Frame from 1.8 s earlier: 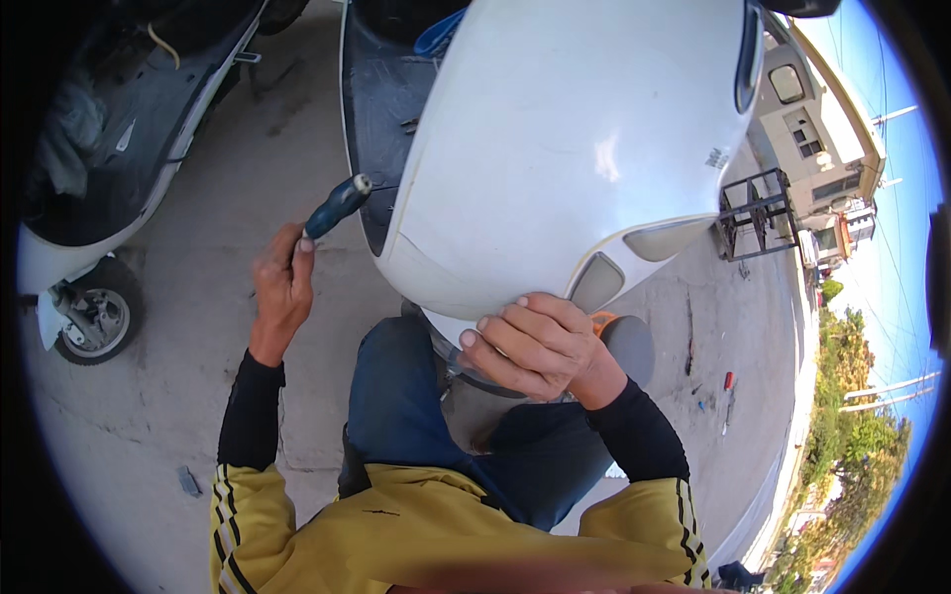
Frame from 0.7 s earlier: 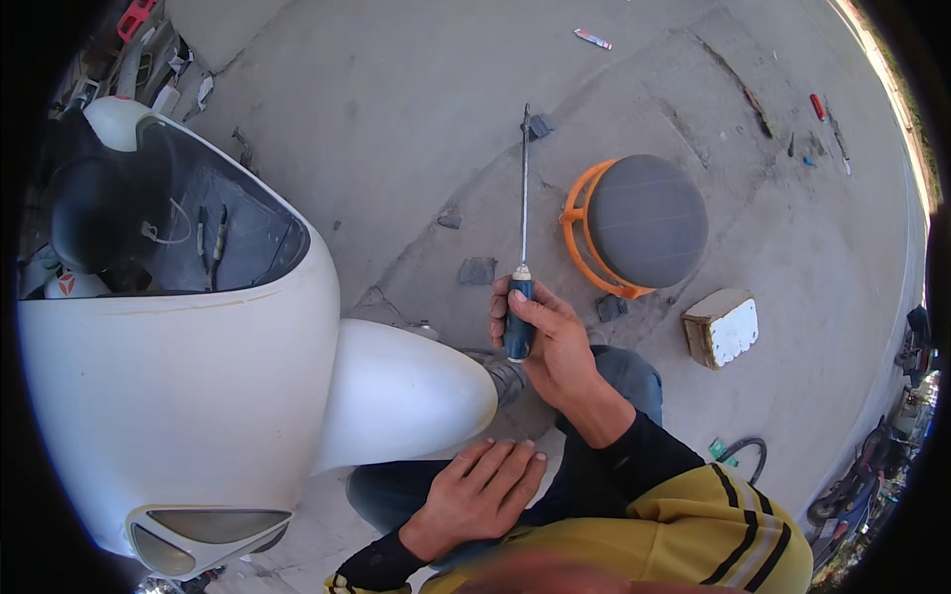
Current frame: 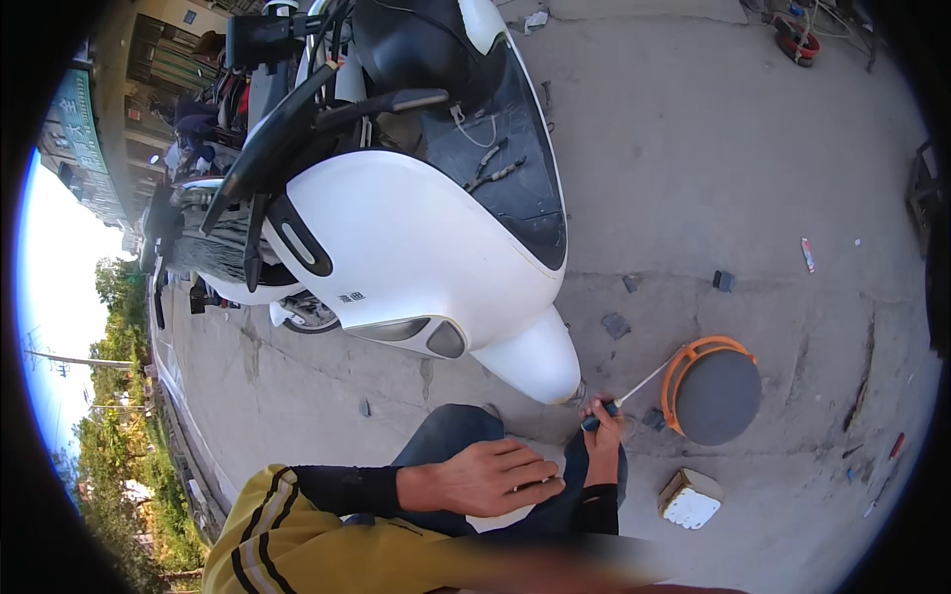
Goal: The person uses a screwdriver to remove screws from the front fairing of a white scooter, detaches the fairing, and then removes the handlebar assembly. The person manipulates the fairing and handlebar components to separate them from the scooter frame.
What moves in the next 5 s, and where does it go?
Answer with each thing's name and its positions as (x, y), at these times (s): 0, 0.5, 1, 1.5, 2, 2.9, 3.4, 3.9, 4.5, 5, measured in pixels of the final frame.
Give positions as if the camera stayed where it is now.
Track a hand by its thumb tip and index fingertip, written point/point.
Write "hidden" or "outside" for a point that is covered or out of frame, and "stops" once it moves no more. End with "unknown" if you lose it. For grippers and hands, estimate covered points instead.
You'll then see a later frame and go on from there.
long screwdriver with dark blue-green handle: (623, 399) (761, 448) (497, 51) (426, 54) (415, 79) (305, 108) (391, 89) (337, 58) (305, 42) (245, 42)
scooter handlebar assembly with display panel: (270, 141) (270, 141) (275, 149) (272, 161) (267, 160) (265, 168) (288, 176) (278, 149) (270, 135) (254, 138)
left hand: (528, 489)/(557, 478) (241, 215)/(286, 228) (235, 221)/(265, 230) (239, 259)/(262, 258) (235, 276)/(259, 273) (222, 338)/(258, 309) (251, 271)/(287, 293) (249, 229)/(271, 226) (213, 192)/(259, 197) (204, 179)/(253, 184)
right hand: (598, 400)/(601, 397) (723, 472)/(716, 469) (439, 98)/(468, 97) (373, 117)/(391, 113) (375, 123)/(387, 120) (369, 141)/(322, 100) (395, 126)/(383, 94) (355, 81)/(356, 73) (329, 82)/(328, 59) (278, 63)/(287, 44)

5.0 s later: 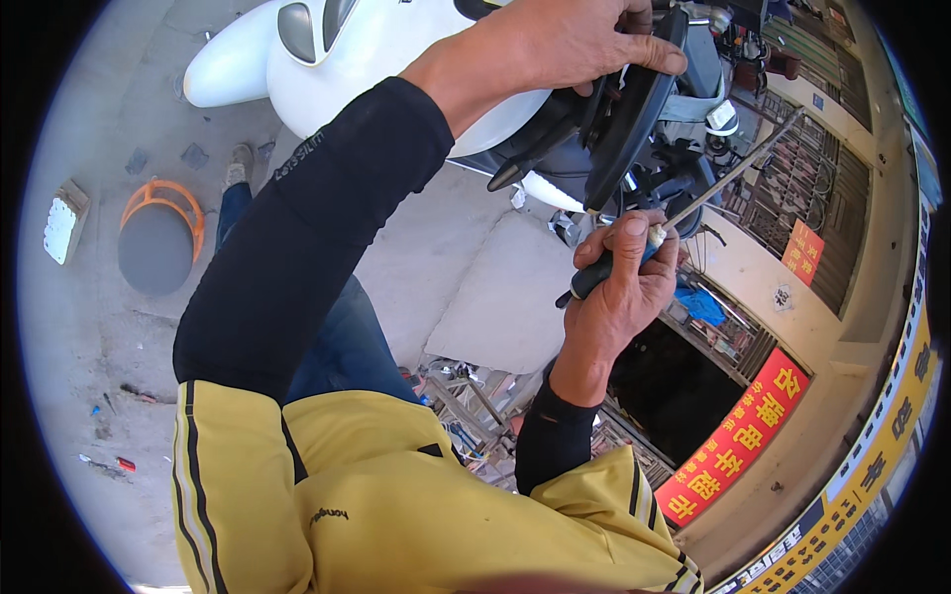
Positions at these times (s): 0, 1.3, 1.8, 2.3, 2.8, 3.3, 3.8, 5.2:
long screwdriver with dark blue-green handle: (676, 220) (678, 132) (686, 139) (688, 144) (680, 142) (673, 151) (665, 170) (604, 53)
scooter handlebar assembly with display panel: (639, 107) (629, 90) (640, 100) (649, 97) (642, 97) (633, 106) (620, 113) (617, 133)
left hand: (687, 61)/(621, 49) (577, 105)/(562, 102) (502, 429)/(524, 428) (521, 484)/(519, 478) (561, 498)/(565, 497) (558, 216)/(525, 228) (584, 123)/(558, 121) (565, 156)/(562, 115)
right hand: (632, 208)/(638, 213) (584, 138)/(636, 137) (592, 145)/(644, 151) (606, 146)/(654, 130) (596, 149)/(642, 148) (580, 168)/(631, 167) (570, 182)/(626, 172) (599, 52)/(559, 66)

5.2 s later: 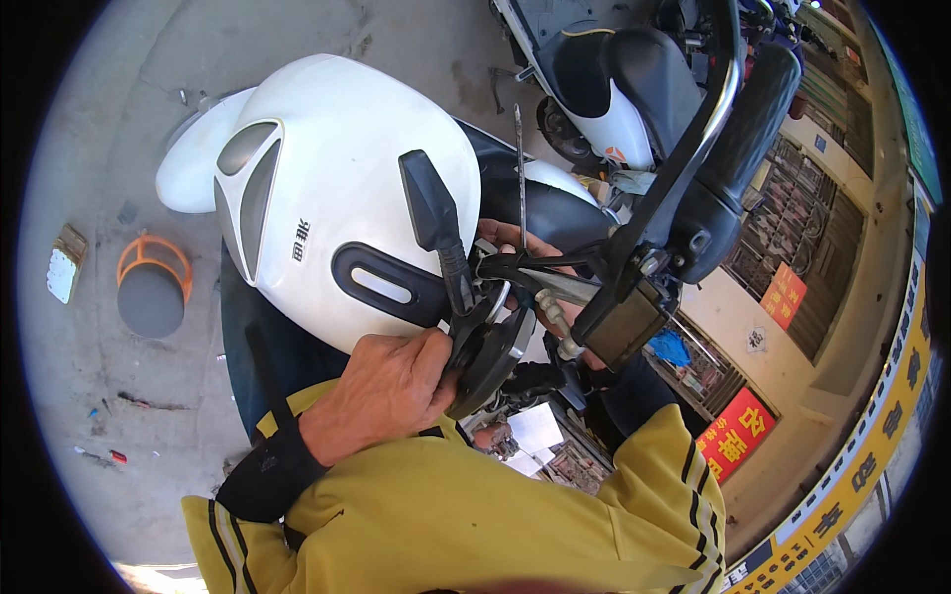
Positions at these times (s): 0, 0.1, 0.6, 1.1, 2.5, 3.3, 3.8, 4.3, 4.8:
long screwdriver with dark blue-green handle: (523, 223) (503, 223) (510, 222) (523, 220) (554, 187) (556, 176) (547, 178) (621, 265) (650, 409)
scooter handlebar assembly with display panel: (498, 345) (497, 350) (497, 352) (502, 350) (536, 344) (538, 333) (526, 322) (503, 345) (487, 336)
left hand: (441, 376)/(438, 349) (440, 377)/(439, 350) (437, 382)/(440, 353) (449, 383)/(442, 354) (465, 380)/(457, 364) (466, 374)/(459, 361) (465, 365)/(449, 356) (470, 386)/(463, 361) (463, 383)/(444, 355)
right hand: (506, 244)/(482, 224) (492, 246)/(477, 230) (494, 248)/(482, 234) (500, 243)/(487, 244) (523, 284)/(523, 229) (537, 275)/(533, 250) (542, 228)/(532, 228) (620, 226)/(604, 228) (646, 395)/(619, 377)

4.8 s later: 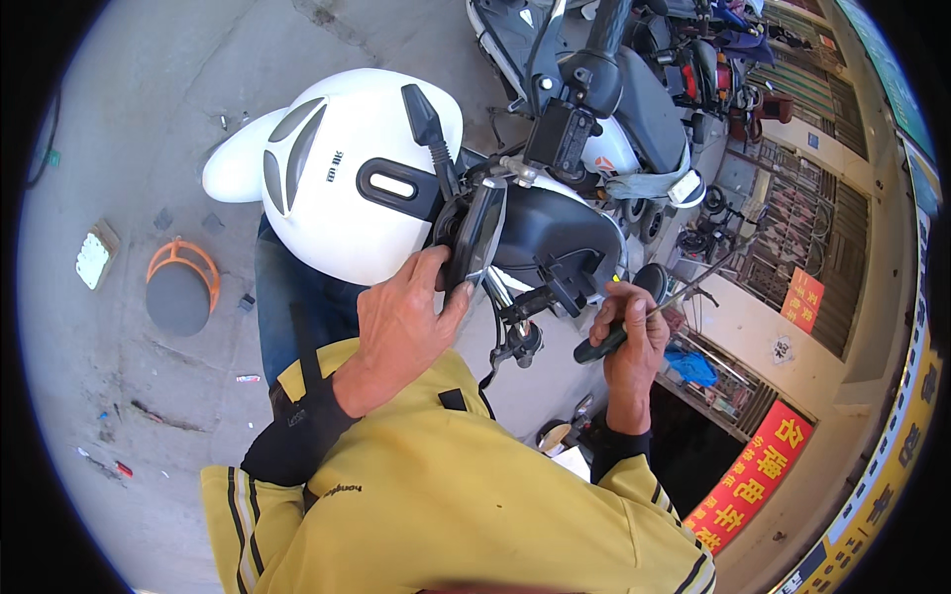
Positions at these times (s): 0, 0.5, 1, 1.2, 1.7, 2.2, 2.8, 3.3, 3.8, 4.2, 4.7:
long screwdriver with dark blue-green handle: (648, 313) (441, 315) (415, 316) (412, 316) (424, 312) (444, 301) (455, 329) (531, 369) (521, 364) (528, 359) (534, 362)
scooter handlebar assembly with display panel: (478, 238) (428, 243) (407, 238) (402, 235) (408, 228) (424, 222) (443, 238) (472, 258) (475, 273) (474, 264) (489, 258)
left hand: (460, 286)/(443, 257) (435, 245)/(396, 211) (412, 174)/(410, 152) (400, 169)/(403, 134) (385, 127)/(402, 131) (389, 121)/(410, 127) (401, 268)/(470, 171) (438, 240)/(484, 163) (468, 205)/(514, 183) (464, 179)/(500, 200) (476, 209)/(505, 232)
right hand: (639, 297)/(610, 286) (420, 327)/(451, 293) (393, 316)/(419, 281) (400, 310)/(415, 272) (421, 317)/(419, 275) (441, 312)/(438, 269) (430, 353)/(449, 323) (516, 355)/(534, 345) (531, 354)/(551, 346) (534, 348)/(555, 341) (541, 349)/(562, 345)

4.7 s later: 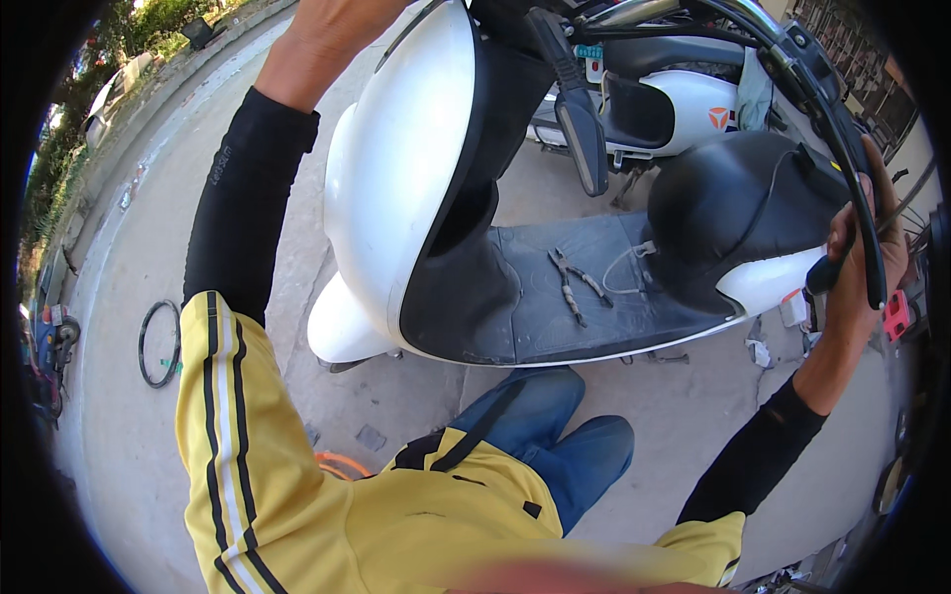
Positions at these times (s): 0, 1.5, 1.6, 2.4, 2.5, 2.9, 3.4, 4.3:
long screwdriver with dark blue-green handle: (877, 230) (871, 252) (870, 250) (873, 231) (872, 229) (862, 213) (860, 212) (852, 207)
scooter handlebar assembly with display panel: (594, 15) outside outside outside outside outside (591, 19) hidden
right hand: (859, 185)/(863, 151) (863, 201)/(868, 171) (861, 198)/(867, 170) (846, 184)/(856, 154) (843, 180)/(853, 151) (835, 180)/(843, 150) (839, 175)/(844, 141) (833, 172)/(840, 137)

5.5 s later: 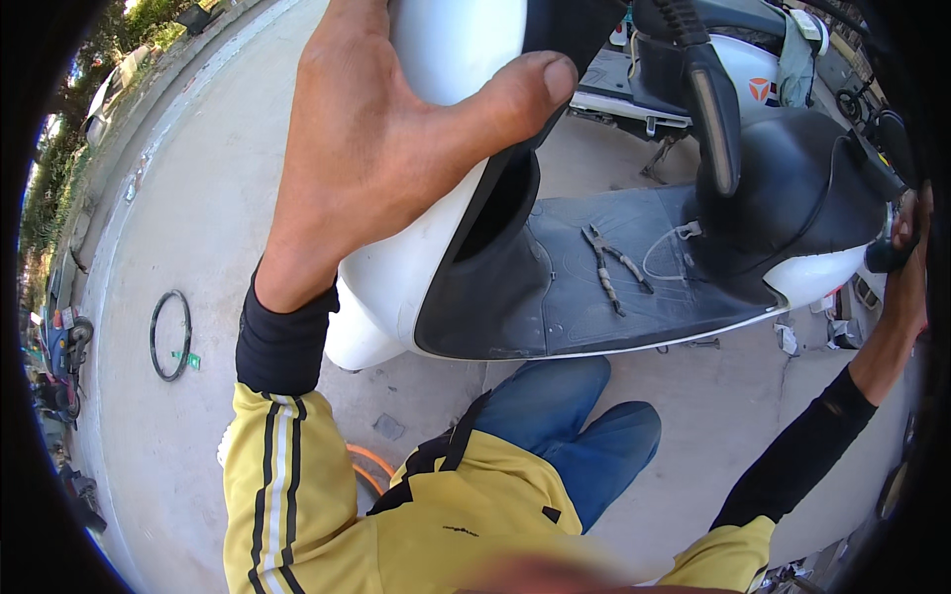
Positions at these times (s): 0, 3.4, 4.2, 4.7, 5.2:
long screwdriver with dark blue-green handle: (889, 252) (874, 235) (906, 247) (919, 247) (931, 252)
left hand: (643, 120)/outside (498, 110)/outside outside unknown

